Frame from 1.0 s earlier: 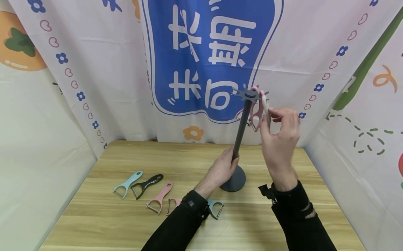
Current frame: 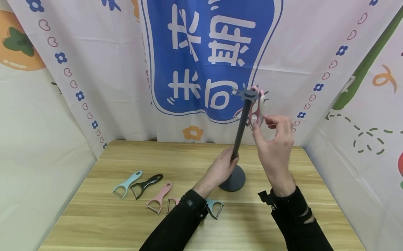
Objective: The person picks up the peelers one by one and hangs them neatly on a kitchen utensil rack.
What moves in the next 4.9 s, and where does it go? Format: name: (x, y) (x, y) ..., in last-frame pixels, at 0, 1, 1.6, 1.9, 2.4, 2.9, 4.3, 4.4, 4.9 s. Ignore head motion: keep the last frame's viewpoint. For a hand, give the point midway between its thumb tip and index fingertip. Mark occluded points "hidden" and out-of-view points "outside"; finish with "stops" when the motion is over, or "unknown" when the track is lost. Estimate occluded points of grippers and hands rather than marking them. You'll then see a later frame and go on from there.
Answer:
dark gray utensil rack: (239, 138) (238, 139) (229, 138) (222, 138) (217, 137) stops
white peeler: (260, 111) (259, 112) (249, 113) (240, 113) (234, 111) stops
light blue peeler: (213, 206) (213, 206) (213, 206) (213, 206) (213, 206) (213, 206) (206, 201) stops
left hand: (232, 158) (232, 159) (225, 158) (219, 157) (214, 157) stops
right hand: (255, 121) (254, 130) (249, 137) (242, 144) (227, 157) (215, 170) (202, 204) (203, 205) (208, 204)

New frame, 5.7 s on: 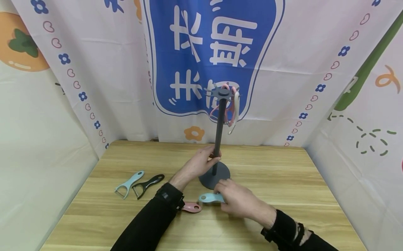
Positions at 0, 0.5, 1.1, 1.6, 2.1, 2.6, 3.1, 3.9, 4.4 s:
light blue peeler: (214, 199) (216, 192) (218, 182) (222, 169) (226, 157) (232, 146) (238, 135) (241, 117) (239, 113)
right hand: (214, 199) (215, 194) (218, 183) (220, 173) (226, 161) (232, 151) (237, 142) (238, 127) (235, 121)

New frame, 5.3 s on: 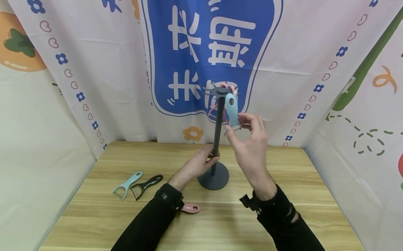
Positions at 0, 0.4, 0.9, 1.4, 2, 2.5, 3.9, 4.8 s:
dark gray utensil rack: (217, 137) (216, 137) (216, 137) (216, 138) (216, 138) (216, 138) (241, 138) (242, 137)
light blue peeler: (232, 113) (229, 113) (229, 114) (229, 114) (229, 114) (229, 114) (260, 115) (259, 115)
black peeler: (145, 185) (145, 185) (145, 185) (145, 185) (145, 185) (145, 185) (145, 185) (153, 180)
left hand: (214, 157) (214, 157) (214, 156) (211, 154) (194, 150) (184, 149) (168, 149) (150, 176)
right hand: (227, 121) (225, 122) (226, 126) (224, 133) (217, 138) (208, 145) (229, 145) (230, 146)

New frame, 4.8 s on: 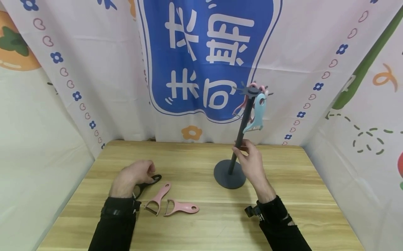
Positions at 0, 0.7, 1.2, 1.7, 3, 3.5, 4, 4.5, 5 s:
dark gray utensil rack: (241, 137) (240, 137) (240, 137) (240, 137) (230, 140) stops
light blue peeler: (258, 114) (258, 114) (258, 114) (258, 114) (248, 118) stops
black peeler: (149, 183) (150, 182) (152, 174) (157, 167) (171, 150) (179, 139) (186, 132) (193, 125) (206, 117)
left hand: (148, 176) (145, 182) (149, 175) (153, 166) (167, 148) (175, 136) (181, 126) (190, 118) (201, 112)
right hand: (228, 145) (229, 146) (228, 146) (227, 146) (219, 151) stops

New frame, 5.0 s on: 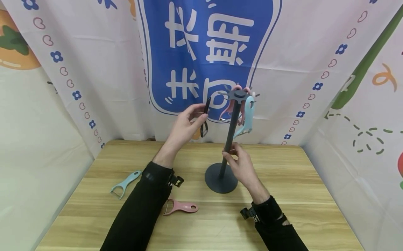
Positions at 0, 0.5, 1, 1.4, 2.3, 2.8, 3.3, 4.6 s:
black peeler: (205, 116) (211, 109) (216, 102) (219, 101) (220, 101) (222, 104) stops
left hand: (201, 111) (207, 103) (212, 97) (214, 95) (215, 97) (213, 99) (204, 107) (177, 131)

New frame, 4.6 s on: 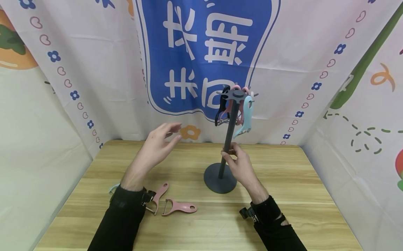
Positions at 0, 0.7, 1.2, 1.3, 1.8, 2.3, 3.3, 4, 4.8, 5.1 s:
pink peeler: (158, 196) (158, 196) (158, 196) (158, 196) (158, 196) (158, 196) (158, 193) (164, 174) (169, 155) (170, 150)
left hand: (176, 131) (171, 148) (169, 159) (169, 161) (166, 171) (161, 181) (155, 191) (165, 168) (169, 149) (167, 146)

